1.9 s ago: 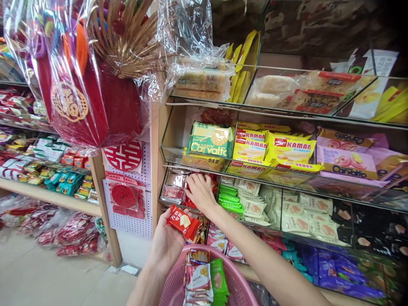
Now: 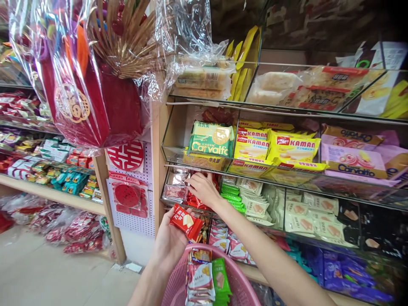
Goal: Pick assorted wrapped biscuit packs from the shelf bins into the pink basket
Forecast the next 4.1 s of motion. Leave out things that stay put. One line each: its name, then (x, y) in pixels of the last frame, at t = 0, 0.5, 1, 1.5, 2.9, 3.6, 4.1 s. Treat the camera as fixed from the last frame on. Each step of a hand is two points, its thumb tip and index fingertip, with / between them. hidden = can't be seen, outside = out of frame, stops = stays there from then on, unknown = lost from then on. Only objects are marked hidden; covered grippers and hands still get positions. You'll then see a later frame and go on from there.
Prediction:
stack of red biscuit packs: (186, 222) (186, 222) (185, 222) (188, 221) (194, 221) (193, 223) (180, 241)
red biscuit pack: hidden hidden hidden hidden (195, 194) (195, 193) (184, 229)
left hand: (177, 209)/(186, 206) (178, 209)/(185, 205) (177, 208)/(185, 206) (180, 207)/(187, 205) (186, 206)/(195, 200) (185, 209)/(194, 205) (174, 224)/(191, 217)
right hand: (188, 187)/(185, 183) (188, 186)/(184, 175) (184, 186)/(186, 170) (184, 187)/(186, 171) (197, 196)/(197, 177) (197, 200)/(196, 180) (188, 237)/(182, 208)

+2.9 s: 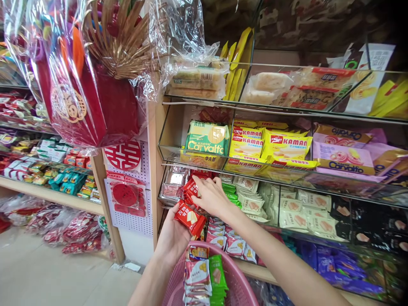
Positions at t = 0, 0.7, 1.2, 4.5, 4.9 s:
stack of red biscuit packs: (190, 218) (189, 221) (177, 239) (178, 295) (178, 293)
red biscuit pack: (192, 192) (192, 191) (180, 226) hidden hidden
left hand: (182, 204)/(192, 198) (181, 207)/(191, 203) (171, 222)/(187, 215) (175, 289)/(178, 285) (176, 284)/(179, 281)
right hand: (193, 194)/(194, 176) (194, 198)/(193, 179) (185, 234)/(179, 206) outside outside

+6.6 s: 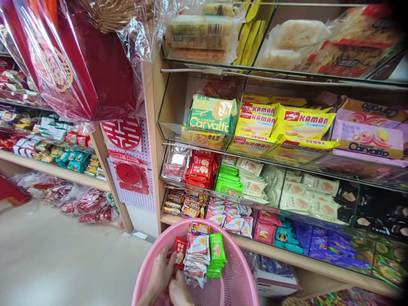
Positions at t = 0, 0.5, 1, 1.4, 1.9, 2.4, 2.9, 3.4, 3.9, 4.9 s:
left hand: (177, 250)/(177, 245) (177, 250)/(179, 248) (122, 167)/(105, 153) (204, 203)/(211, 233) (194, 215)/(203, 234) (193, 215)/(203, 229) (190, 213)/(200, 229) (182, 211)/(188, 211) (152, 214)/(155, 207) (171, 191)/(173, 184)

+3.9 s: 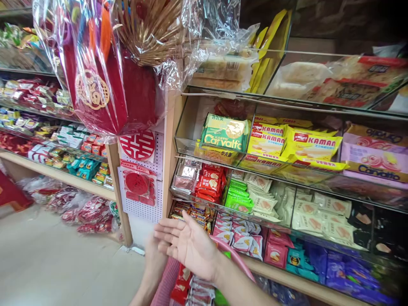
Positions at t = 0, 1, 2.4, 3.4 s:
red biscuit pack: hidden hidden (209, 181) (242, 187)
left hand: (164, 227)/(166, 219) (183, 203)/(185, 196) (204, 177)/(208, 175) (211, 189)/(215, 192)
right hand: (183, 210)/(162, 221) (226, 184)/(219, 180) (216, 184)/(213, 175) (247, 193)/(246, 193)

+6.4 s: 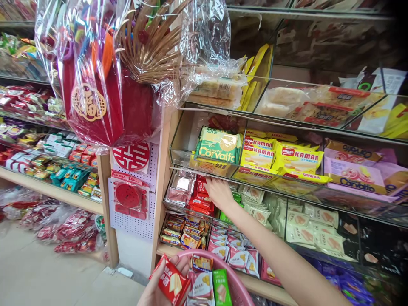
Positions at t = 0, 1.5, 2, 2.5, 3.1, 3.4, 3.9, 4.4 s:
red biscuit pack: (171, 281) (184, 286) (184, 266) (186, 290) (186, 289) (185, 288) (185, 287) (182, 289)
red biscuit pack: hidden (202, 189) (190, 236) (179, 271) (171, 268) (170, 268) (170, 267) (167, 270)
left hand: (167, 266)/(172, 250) (175, 264)/(185, 258) (168, 247)/(186, 241) (180, 255)/(187, 245) (186, 266)/(189, 262) (185, 265)/(189, 262) stops
right hand: (206, 184)/(206, 177) (208, 185)/(204, 178) (194, 238)/(191, 227) (182, 273)/(179, 262) (210, 189)/(206, 178) (209, 190)/(205, 180) (206, 187)/(205, 176) (204, 180)/(207, 178)

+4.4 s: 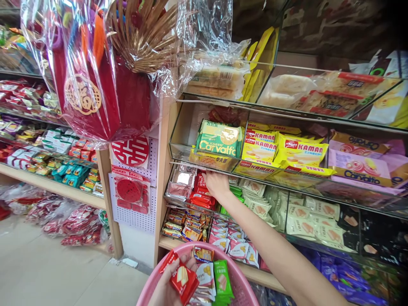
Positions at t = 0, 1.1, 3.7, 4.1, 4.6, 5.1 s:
red biscuit pack: (184, 280) (179, 220) hidden (182, 280) (184, 280) (185, 277)
red biscuit pack: (168, 262) (165, 208) hidden hidden hidden hidden
left hand: (184, 259)/(187, 255) (176, 206)/(180, 202) unknown
right hand: (204, 174)/(208, 172) (213, 178)/(210, 176) outside outside stops

